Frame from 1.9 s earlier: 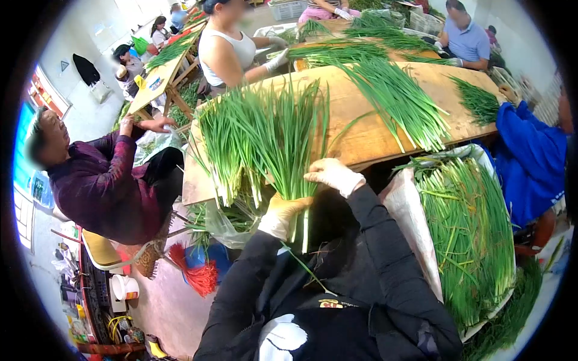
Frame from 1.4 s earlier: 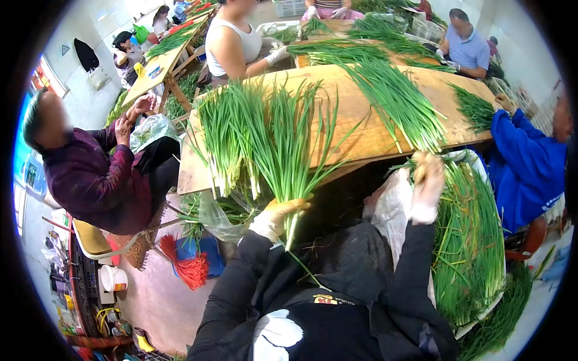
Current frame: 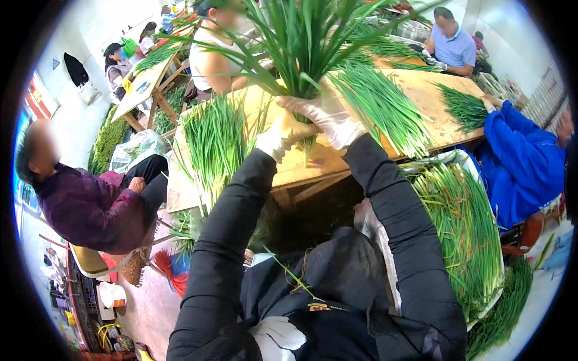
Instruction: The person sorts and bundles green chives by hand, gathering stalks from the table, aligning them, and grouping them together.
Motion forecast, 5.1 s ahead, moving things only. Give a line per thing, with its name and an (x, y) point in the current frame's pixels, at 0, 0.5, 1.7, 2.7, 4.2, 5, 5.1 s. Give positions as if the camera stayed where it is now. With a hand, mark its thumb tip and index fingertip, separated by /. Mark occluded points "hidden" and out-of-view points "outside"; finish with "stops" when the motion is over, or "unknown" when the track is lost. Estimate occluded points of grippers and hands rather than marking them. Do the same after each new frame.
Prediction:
bunch of long green chives: (304, 77) (215, 71) (257, 131) (352, 97) hidden hidden hidden
thick bunch of green chives: (228, 144) (228, 144) (228, 144) (228, 144) (198, 157) (243, 139) (253, 137)
small bunch of green chives: (206, 149) (206, 149) (206, 149) (206, 149) (198, 160) (209, 150) (211, 149)
left hand: (323, 126)/(311, 104) (246, 81)/(248, 71) (272, 132)/(278, 111) (294, 107)/(285, 95) (225, 175)/(220, 169) (242, 175)/(205, 152) (233, 175)/(201, 153)
right hand: (279, 102)/(290, 67) (308, 144)/(308, 135) (325, 218)/(313, 173) (368, 136)/(366, 138) (218, 174)/(235, 144) (266, 168)/(288, 127) (278, 163)/(293, 125)

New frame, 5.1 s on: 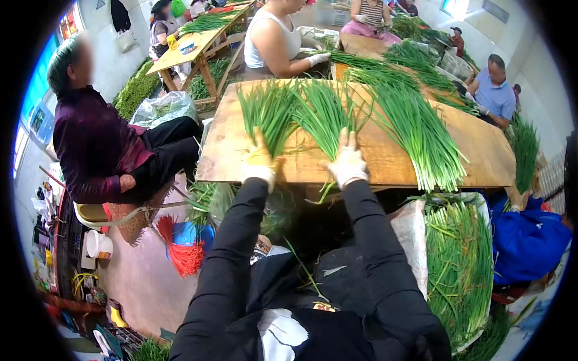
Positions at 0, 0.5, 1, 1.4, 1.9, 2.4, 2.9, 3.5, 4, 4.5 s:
thick bunch of green chives: (332, 131) (377, 130) (402, 130) (350, 144) (339, 154) (364, 47) (356, 65) (381, 88) (457, 165) (456, 256)
small bunch of green chives: (267, 128) (240, 130) stops
left hand: (280, 160)/(253, 129) (251, 159)/(222, 134) (290, 131)/(269, 123) (334, 120)/(322, 133) (336, 142)/(337, 146) (383, 73)/(371, 39) (378, 56)/(375, 35) (387, 44)/outside (367, 220)/(369, 196) (327, 251)/(336, 232)
right hand: (328, 161)/(353, 130) (372, 146)/(370, 144) (390, 146)/(384, 141) (372, 139)/(375, 142) (326, 158)/(321, 152) (346, 86)/(354, 60) (325, 63)/(339, 34) (371, 47)/(370, 39) (528, 90)/(513, 72) (541, 181)/(541, 185)

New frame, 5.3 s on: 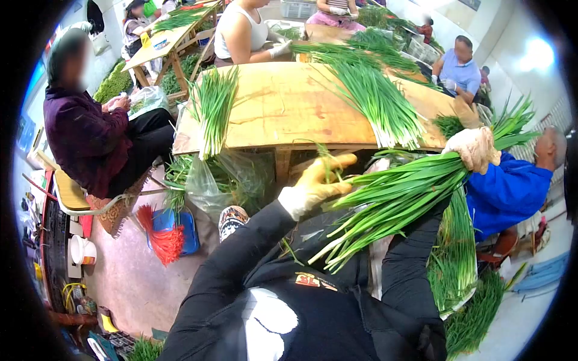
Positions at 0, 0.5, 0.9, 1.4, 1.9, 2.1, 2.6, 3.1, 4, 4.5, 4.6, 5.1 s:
thick bunch of green chives: (420, 185) (416, 181) (428, 170) (390, 156) (377, 142) (374, 142) (388, 136) (423, 41) (279, 159) (263, 179) (253, 183) (249, 188)
left hand: (346, 187)/(348, 164) (333, 184)/(337, 184) (292, 202)/(292, 205) (288, 171)/(318, 185) (306, 179)/(313, 168) (311, 170)/(313, 163) (279, 171)/(286, 173) (290, 185)/(301, 183) (290, 189)/(297, 175) (257, 196)/(261, 196) (248, 205)/(254, 205) (257, 220)/(255, 212)
right hand: (487, 138)/(483, 151) (480, 135)/(475, 149) (477, 130)/(471, 146) (461, 108)/(457, 114) (439, 101)/(428, 96) (432, 99)/(419, 96) (438, 94)/(425, 90) (452, 25)/(440, 18) (334, 166)/(334, 148) (356, 156)/(356, 157) (381, 155)/(378, 158) (326, 149)/(328, 159)

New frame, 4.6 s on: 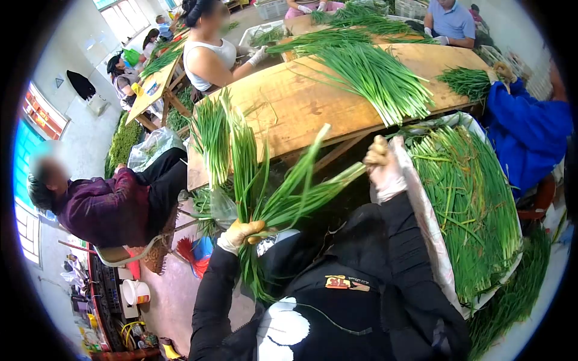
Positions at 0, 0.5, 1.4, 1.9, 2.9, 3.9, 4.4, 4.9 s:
thick bunch of green chives: (260, 203) (258, 208) (238, 226) (217, 246) (173, 236) (238, 221) (252, 216) (272, 213)
left hand: (259, 226)/(267, 223) (272, 238)/(270, 229) (247, 259)/(249, 253) (222, 270)/(227, 273) (181, 269)/(190, 264) (237, 248)/(247, 251) (251, 236)/(257, 249) (273, 249)/(271, 235)
right hand: (383, 139)/(381, 143) (319, 152)/(327, 159) (509, 94)/(499, 103) (489, 101)/(477, 103) (377, 153)/(377, 146) (295, 184)/(292, 164) (303, 210)/(308, 208) (331, 147)/(323, 137)

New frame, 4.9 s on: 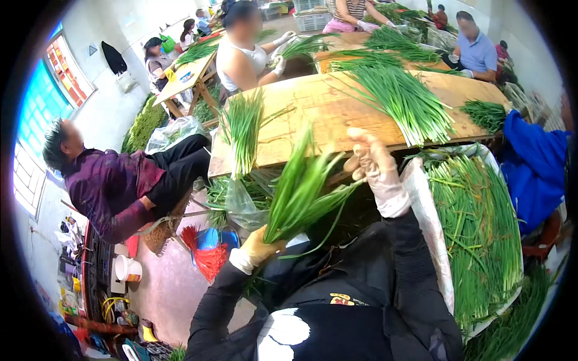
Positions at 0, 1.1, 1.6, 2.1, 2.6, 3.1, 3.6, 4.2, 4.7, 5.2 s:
thick bunch of green chives: (291, 209) (280, 210) (268, 183) (256, 185) (259, 186) (269, 157) (287, 172) (312, 204) (301, 206) (292, 222)
left hand: (285, 245)/(285, 231) (256, 236)/(268, 213) (233, 199)/(246, 178) (221, 205)/(226, 187) (227, 197)/(243, 182) (247, 174)/(251, 143) (267, 191)/(267, 163) (306, 243)/(312, 223) (295, 237)/(299, 219) (283, 252)/(290, 232)
right hand: (361, 150)/(354, 140) (336, 237)/(332, 223) (389, 187)/(385, 184) (328, 205)/(324, 195) (380, 153)/(386, 136) (331, 179)/(327, 167) (365, 219)/(369, 171) (356, 132)/(349, 117) (326, 158)/(323, 159) (429, 121)/(424, 132)

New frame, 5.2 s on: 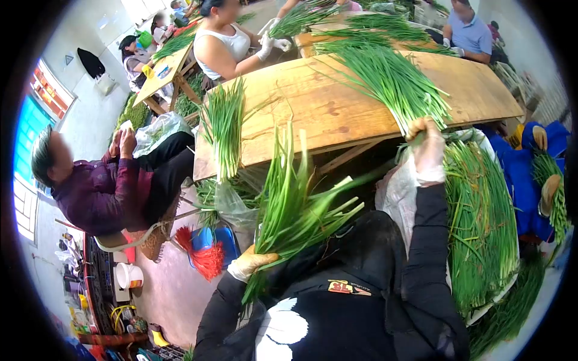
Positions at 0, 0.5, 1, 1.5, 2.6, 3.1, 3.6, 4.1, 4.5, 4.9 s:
thick bunch of green chives: (284, 226) (290, 223) (282, 223) (280, 217) (276, 215) (292, 217) (263, 246) (258, 237) (241, 208) (268, 166)
left hand: (277, 259)/(283, 236) (288, 255)/(292, 238) (277, 256)/(281, 238) (285, 249)/(285, 228) (275, 244)/(275, 228) (278, 245)/(275, 221) (246, 258)/(267, 243) (249, 249)/(260, 240) (223, 219)/(238, 209) (258, 169)/(285, 158)
right hand: (428, 116)/(423, 128) (306, 169)/(312, 168) (407, 135)/(397, 145) (304, 208)/(304, 194) (539, 193)/(537, 201) (306, 270)/(304, 269) (366, 209)/(359, 188) (283, 123)/(297, 95) (290, 108)/(284, 107) (348, 206)/(340, 202)

